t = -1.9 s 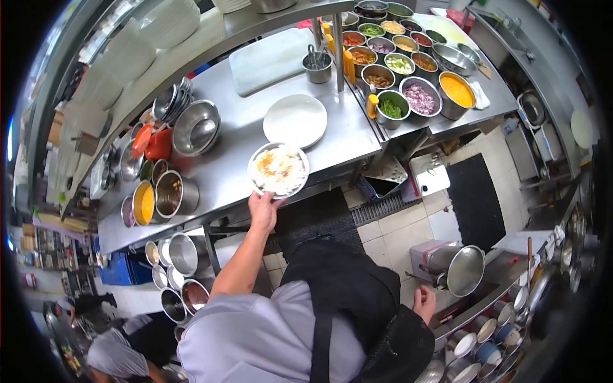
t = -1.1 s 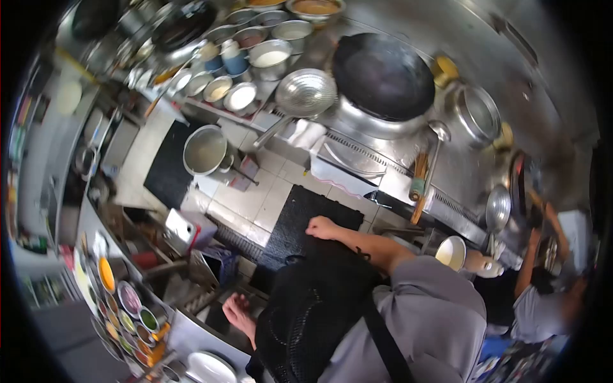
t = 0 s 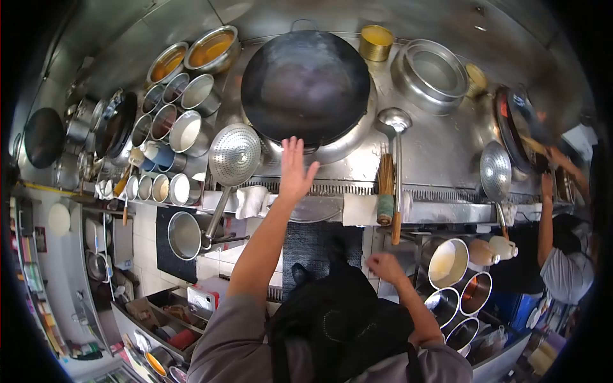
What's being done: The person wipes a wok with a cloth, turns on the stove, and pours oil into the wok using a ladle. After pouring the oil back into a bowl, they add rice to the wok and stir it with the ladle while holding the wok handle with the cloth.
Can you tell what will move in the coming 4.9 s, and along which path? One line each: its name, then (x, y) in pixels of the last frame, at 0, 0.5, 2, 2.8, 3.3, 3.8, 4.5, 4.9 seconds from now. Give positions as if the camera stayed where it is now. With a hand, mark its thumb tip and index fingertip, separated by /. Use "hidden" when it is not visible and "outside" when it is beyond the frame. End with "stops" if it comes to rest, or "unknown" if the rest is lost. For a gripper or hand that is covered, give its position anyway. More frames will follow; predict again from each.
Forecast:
white cloth: (253, 201) (253, 201) (139, 281) (123, 333) (134, 295) (150, 327) (106, 298) (158, 270)
long metal ladle with wooden grip: (398, 170) (408, 162) (127, 267) (97, 287) (154, 270) (110, 286) (141, 307) (117, 229)
left hand: (316, 160)/(300, 139) (231, 201)/(226, 197) (140, 281)/(142, 265) (121, 320)/(121, 308) (136, 283)/(140, 271) (156, 316)/(151, 304) (93, 288)/(101, 273) (152, 263)/(160, 246)
right hand: (369, 259)/(372, 259) (402, 207)/(413, 195) (186, 309)/(179, 298) (174, 330)/(168, 318) (248, 310)/(245, 304) (208, 319)/(211, 309) (240, 324)/(241, 313) (195, 305)/(197, 299)

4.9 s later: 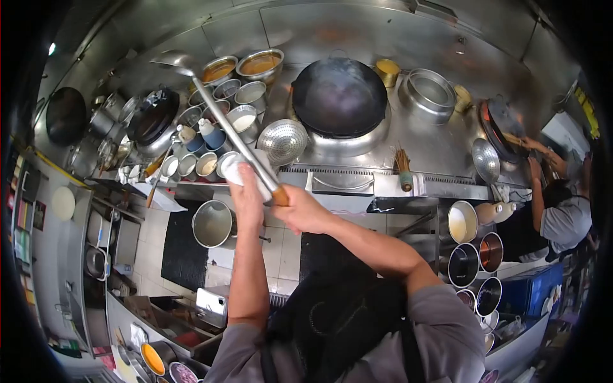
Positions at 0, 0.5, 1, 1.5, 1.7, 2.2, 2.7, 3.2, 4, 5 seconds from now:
white cloth: (247, 170) (307, 175) (341, 141) (338, 140) (337, 139) (336, 138) (337, 138) (336, 136) (335, 130) (335, 129)
long metal ladle with wooden grip: (224, 124) (428, 160) (418, 156) (417, 168) stops
large black wok: (339, 98) (339, 98) (343, 97) (346, 106) (346, 109) (346, 108) (346, 109) (346, 108) (346, 102) (346, 102)
left hand: (241, 165)/(246, 161) (294, 164)/(303, 164) (338, 130)/(342, 135) (334, 128)/(341, 131) (334, 127)/(340, 130) (334, 127)/(338, 129) (334, 127)/(339, 129) (333, 126)/(337, 128) (333, 119)/(338, 121) unknown
right hand: (274, 211)/(276, 208) (423, 205)/(428, 203) (423, 195)/(432, 193) (392, 206)/(386, 205) stops

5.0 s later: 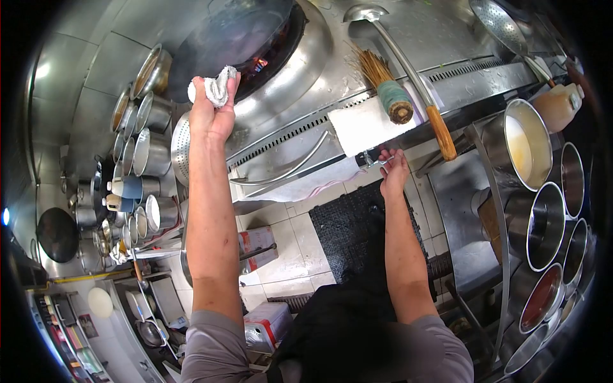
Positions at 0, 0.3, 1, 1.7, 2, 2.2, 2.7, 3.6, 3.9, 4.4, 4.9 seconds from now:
white cloth: (217, 89) (217, 89) (223, 108) (240, 104) (244, 100) (246, 99) (247, 102) (241, 100) (235, 97) (237, 120) (177, 175)
long metal ladle with wooden grip: (408, 70) (408, 70) (403, 58) (155, 60) (153, 71) (150, 72) (143, 60) (239, 40) (281, 31) (198, 22) (146, 79)
large black wok: (230, 39) (230, 39) (229, 45) (233, 48) (233, 47) (235, 47) (239, 48) (234, 48) stops
right hand: (400, 148)/(391, 148) (399, 148)/(391, 147) (439, 122)/(439, 90) (130, 72)/(137, 71) (128, 81)/(134, 81) (123, 78)/(125, 79) (114, 59)/(113, 62) (195, 10)/(200, 19) (319, 22)/(306, 5) (171, 45)/(182, 31) (119, 97)/(120, 96)

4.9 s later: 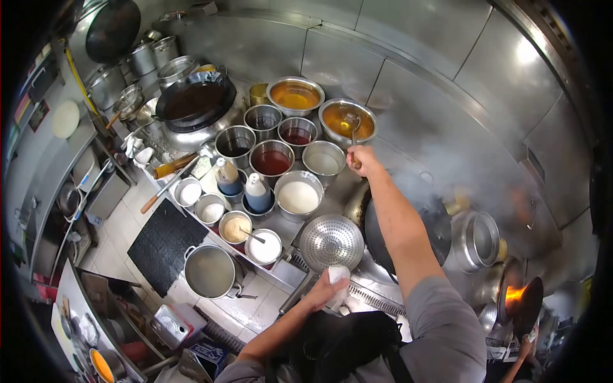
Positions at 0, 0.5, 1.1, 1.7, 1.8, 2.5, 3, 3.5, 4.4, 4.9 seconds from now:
white cloth: (338, 282) (347, 280) (390, 282) (392, 286) (392, 286) (380, 295) (383, 290) (393, 279) (391, 279) (387, 274)
long metal ladle with wooden grip: (353, 140) (378, 144) (450, 257) (443, 274) (443, 287) (442, 277) (426, 257) (423, 200) (380, 143) (451, 226)
left hand: (346, 278)/(343, 268) (355, 273)/(349, 267) (389, 269)/(394, 273) (394, 273)/(395, 274) (392, 275)/(393, 276) (377, 285)/(381, 284) (382, 279)/(382, 280) (402, 273)/(394, 276) (399, 274)/(398, 275) (391, 267)/(390, 269)
right hand: (348, 146)/(351, 149) (388, 149)/(390, 154) (463, 263)/(455, 267) (440, 313)/(446, 301) (440, 322)/(441, 315) (433, 308)/(433, 307) (428, 297)/(429, 289) (422, 254)/(429, 240) (392, 149)/(391, 154) (465, 230)/(464, 238)

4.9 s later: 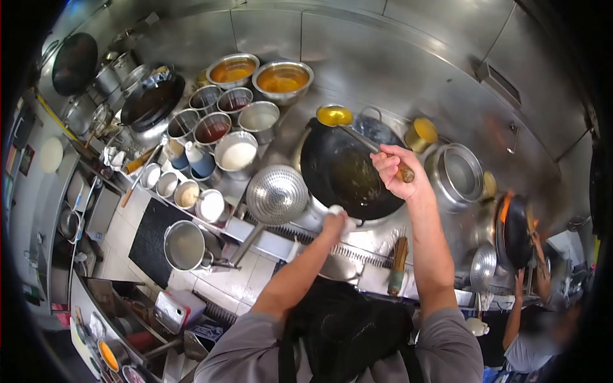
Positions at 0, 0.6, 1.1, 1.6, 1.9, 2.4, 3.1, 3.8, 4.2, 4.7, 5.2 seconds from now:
white cloth: (342, 218) (341, 217) (344, 219) (344, 219) (345, 220) (342, 220) (341, 220) (342, 224) (326, 191) (279, 135) (247, 104)
long metal ladle with wooden grip: (363, 140) (398, 197) (373, 222) (402, 219) (365, 221) (389, 225) (405, 220) (406, 229) (390, 100) (303, 45) (247, 22)
large black wok: (354, 168) (357, 167) (357, 168) (356, 168) (356, 168) (356, 167) (357, 168) (357, 167) (348, 137) (285, 89) (235, 71)
left hand: (344, 210)/(345, 213) (344, 208)/(344, 209) (345, 211)/(346, 210) (345, 212)/(346, 210) (345, 210)/(349, 215) (345, 208)/(344, 208) (344, 212)/(343, 211) (346, 219)/(344, 213) (330, 186)/(330, 181) (279, 126)/(278, 128) (243, 94)/(238, 103)
right hand: (386, 142)/(386, 152) (408, 243)/(414, 228) (394, 248)/(391, 251) (406, 264)/(407, 253) (391, 246)/(383, 252) (406, 250)/(403, 253) (425, 243)/(415, 244) (415, 295)/(425, 274) (404, 154)/(410, 129) (325, 66)/(324, 53) (266, 31)/(267, 31)

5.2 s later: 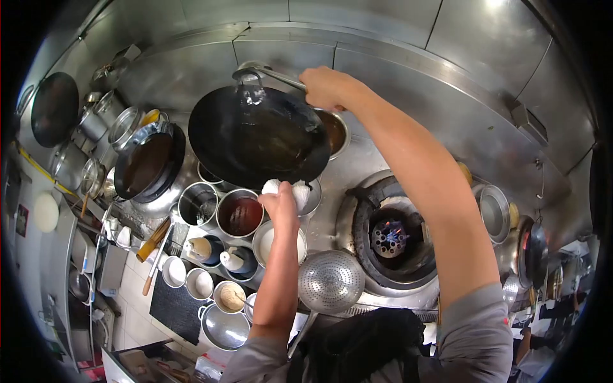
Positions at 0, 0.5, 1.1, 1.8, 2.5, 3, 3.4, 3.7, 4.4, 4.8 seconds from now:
white cloth: (290, 192) (293, 169) (292, 170) (296, 166) (313, 187) (376, 293) (378, 298) (379, 297) (381, 300) (343, 330)
long metal ladle with wooden grip: (283, 78) (288, 61) (361, 68) (421, 113) (414, 99) (342, 171) (347, 167) (352, 161) (451, 253) (443, 294)
large black wok: (260, 138) (263, 111) (290, 95) (319, 91) (325, 98) (411, 235) (404, 241) (406, 240) (411, 243) (411, 243)
left hand: (285, 181)/(274, 187) (300, 162)/(280, 168) (303, 168)/(280, 161) (309, 167)/(287, 156) (320, 177)/(290, 162) (379, 286)/(377, 278) (380, 291)/(376, 285) (383, 288)/(381, 286) (384, 290)/(378, 290) (349, 332)/(338, 325)
right hand: (317, 96)/(314, 93) (316, 85)/(316, 87) (376, 107)/(372, 81) (421, 149)/(423, 122) (412, 141)/(427, 114) (348, 203)/(354, 187) (354, 197)/(357, 184) (361, 196)/(361, 180) (458, 294)/(461, 277) (470, 313)/(459, 305)

